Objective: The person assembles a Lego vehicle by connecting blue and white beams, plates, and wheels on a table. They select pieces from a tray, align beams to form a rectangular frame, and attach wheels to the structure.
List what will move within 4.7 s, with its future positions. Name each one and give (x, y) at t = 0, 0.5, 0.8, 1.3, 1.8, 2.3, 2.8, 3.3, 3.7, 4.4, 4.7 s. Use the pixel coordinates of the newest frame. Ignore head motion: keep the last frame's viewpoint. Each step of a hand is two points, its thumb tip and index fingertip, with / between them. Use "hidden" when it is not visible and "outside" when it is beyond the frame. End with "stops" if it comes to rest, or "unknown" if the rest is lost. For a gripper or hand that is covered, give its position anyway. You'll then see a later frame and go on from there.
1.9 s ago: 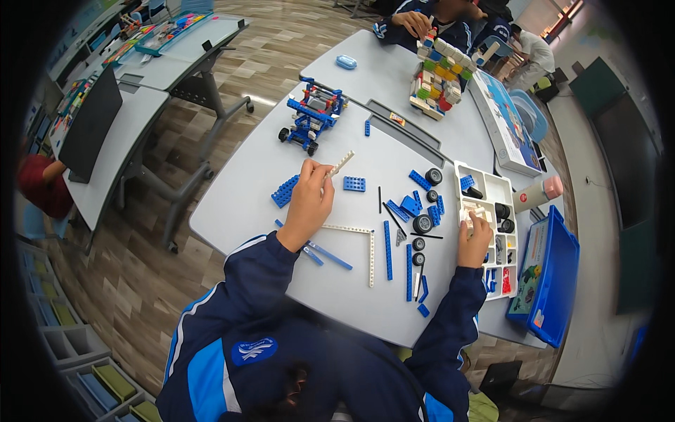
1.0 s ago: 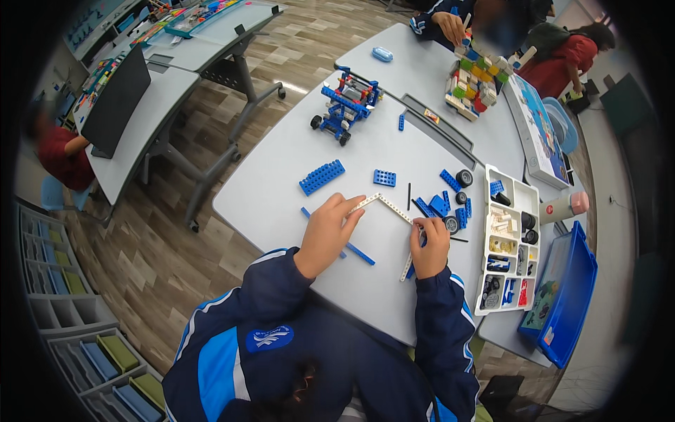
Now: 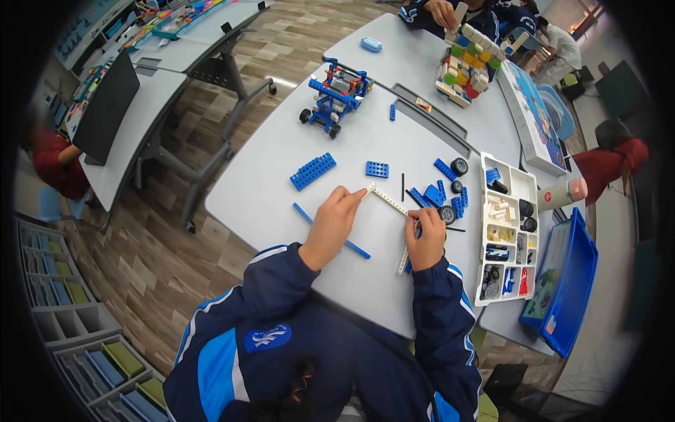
long white beam: (364, 194) (366, 194) (365, 193) (361, 195) (357, 196) (355, 202) (355, 201) (353, 209) (358, 216) (358, 214) (358, 209)
long white beam: (406, 252) (407, 252) (407, 251) (402, 251) (391, 252) (403, 245) (402, 244) (397, 240) (400, 241) (401, 241) (406, 228)
short white beam: hidden hidden hidden hidden hidden hidden hidden hidden hidden (455, 227) (376, 246)
left hand: (358, 202)/(364, 190) (363, 206)/(368, 193) (360, 206)/(364, 194) (355, 205)/(362, 195) (353, 204)/(357, 197) (361, 211)/(361, 189) (361, 209)/(360, 189) (356, 212)/(357, 188) (358, 215)/(357, 187) stops
right hand: (412, 219)/(411, 216) (411, 219)/(413, 215) (411, 219)/(412, 215) (406, 219)/(407, 215) (397, 221)/(398, 217) (401, 219)/(408, 208) (403, 232)/(410, 212) (493, 215)/(497, 208) (488, 204)/(490, 200) (452, 224)/(457, 220) (375, 249)/(378, 245)

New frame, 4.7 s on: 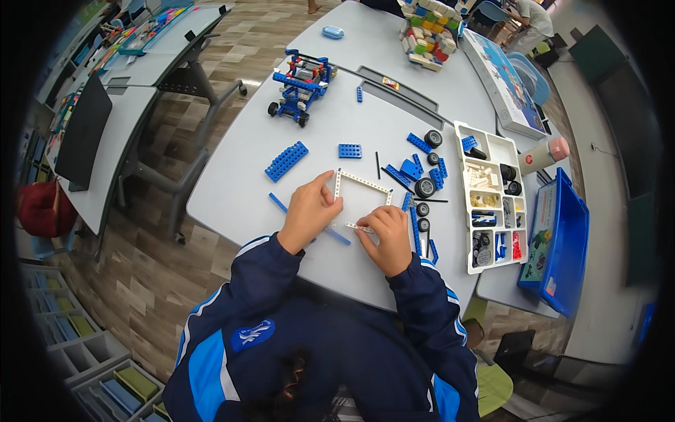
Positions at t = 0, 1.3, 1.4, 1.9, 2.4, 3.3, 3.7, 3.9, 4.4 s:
long white beam: (336, 193) (345, 199) (345, 199) (346, 198) (346, 198) (343, 192) (350, 196) stops
long white beam: (365, 181) (375, 187) (375, 187) (376, 187) (379, 186) (376, 177) (384, 184) stops
long white beam: (387, 206) (395, 213) (395, 213) (390, 230) (396, 224) (395, 214) (401, 219) (402, 218) (406, 216)
long blue beam: (416, 229) (416, 229) (416, 229) (416, 229) (416, 229) (418, 230) (390, 235) (370, 232) (368, 229)
long blue beam: (404, 207) (404, 207) (404, 207) (404, 207) (402, 226) (408, 213) stops
left hand: (339, 202)/(332, 173) (346, 209)/(344, 189) (346, 210)/(344, 189) (345, 208)/(344, 187) (344, 209)/(344, 188) (342, 200)/(341, 184) (350, 203)/(350, 188) stops
right hand: (358, 230)/(360, 226) (349, 238)/(352, 232) (350, 238)/(352, 232) (381, 218)/(386, 209) (400, 212)/(405, 197) (414, 243)/(419, 230) (396, 244)/(396, 231) (380, 243)/(376, 231) (377, 237)/(369, 223)

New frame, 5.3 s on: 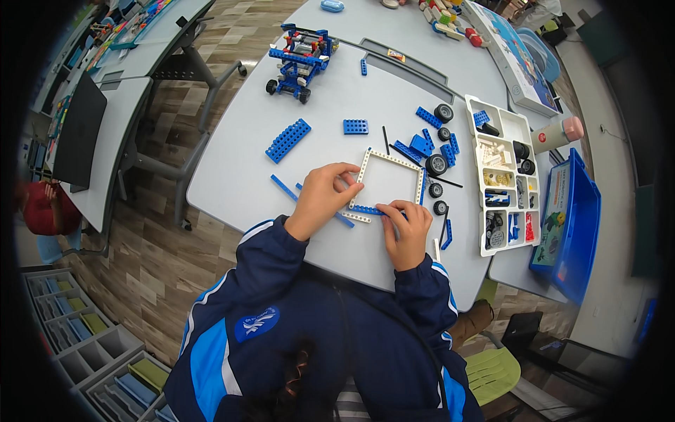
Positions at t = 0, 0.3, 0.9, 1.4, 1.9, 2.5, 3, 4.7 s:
long blue beam: (423, 194) (423, 194) (423, 194) (423, 194) (426, 213) (424, 204) stops
left hand: (358, 186)/(356, 171) (359, 187)/(356, 171) (357, 188)/(355, 173) (357, 188)/(356, 173) (356, 188)/(356, 172) (358, 188)/(356, 173) (348, 214)/(355, 191) (348, 208)/(355, 191)
right hand: (385, 218)/(379, 207) (387, 220)/(380, 207) (406, 229)/(412, 212) (408, 231)/(413, 215) (411, 232)/(419, 220) (406, 229)/(413, 218) (406, 231)/(412, 221) unknown

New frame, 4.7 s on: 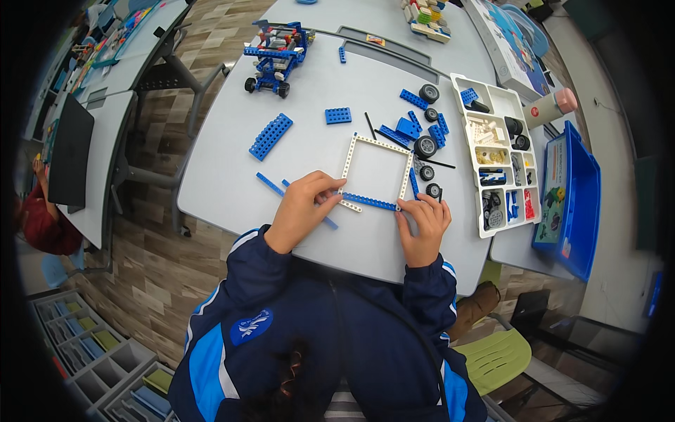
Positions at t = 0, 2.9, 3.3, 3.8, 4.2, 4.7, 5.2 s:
long white beam: (347, 164) (344, 152) (333, 170) (329, 164) (330, 164) (327, 167) (333, 170)
left hand: (338, 199)/(343, 181) (355, 147)/(361, 135) (361, 147)/(366, 137) (358, 155)/(362, 149) (361, 158)/(360, 152) stops

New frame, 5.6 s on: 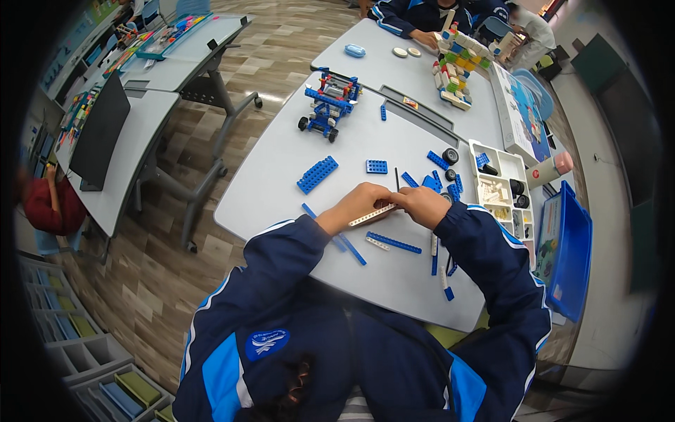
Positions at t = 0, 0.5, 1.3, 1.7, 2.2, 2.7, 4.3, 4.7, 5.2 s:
long white beam: (372, 215) (380, 189) (391, 232) stops
long white beam: hidden hidden (404, 192) (405, 196) (380, 200) (381, 249) (378, 196) stops
long white beam: hidden hidden (421, 223) hidden hidden hidden (418, 244) (425, 242) (424, 248)
left hand: (391, 209)/(392, 203) (390, 204)/(387, 202) (386, 189)/(386, 189) (388, 198)/(390, 192) (405, 187)/(412, 212) (407, 219)/(401, 236) unknown
right hand: (405, 204)/(388, 200) (408, 208)/(411, 204) (421, 199)/(430, 195) (421, 201)/(428, 200) (414, 209)/(416, 203) (435, 222)/(435, 220) (406, 242)/(411, 232) (414, 240)/(418, 230) (416, 245)/(416, 236)

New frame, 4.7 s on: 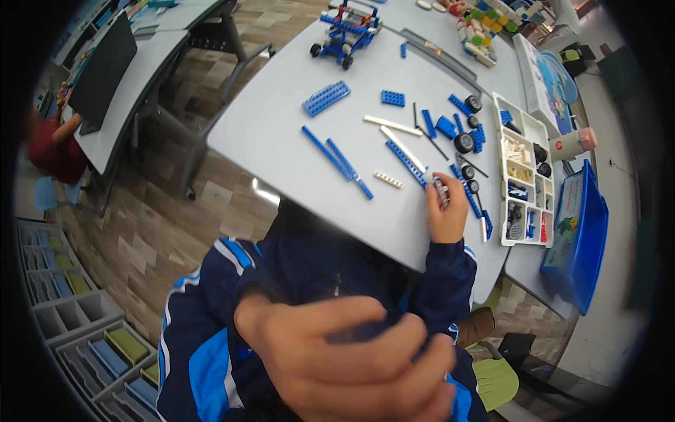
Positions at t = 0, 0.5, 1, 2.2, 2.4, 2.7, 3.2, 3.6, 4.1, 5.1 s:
long white beam: (402, 149) (402, 149) (401, 155) (409, 247) (400, 237) (382, 182) (395, 142) stops
long white beam: (441, 191) (440, 197) (440, 203) (469, 268) (457, 263) (536, 281) (465, 237) (463, 216) (455, 207) (453, 218)
short white beam: (388, 179) (388, 179) (388, 179) (388, 179) (388, 179) (388, 179) (388, 179) (381, 190) (378, 197) (378, 197)
small blue connector pin: (426, 169) (426, 169) (426, 169) hidden hidden hidden hidden (441, 200) (438, 196) (440, 177)
left hand: (392, 373)/(406, 376) (378, 148)/(390, 137) (385, 150)/(386, 144) (392, 257)/(397, 232) (383, 247)/(388, 226) (364, 194)/(369, 179) (375, 158)/(385, 146) (377, 170)/(380, 165) (381, 178)/(388, 168) (382, 183)/(386, 169)
right hand: (429, 187)/(435, 177) (431, 193)/(432, 183) (429, 198)/(431, 185) (431, 256)/(440, 241) (423, 248)/(430, 229) (519, 242)/(521, 240) (451, 221)/(454, 212) (446, 203)/(450, 194) (440, 196)/(443, 193) (443, 213)/(448, 182)

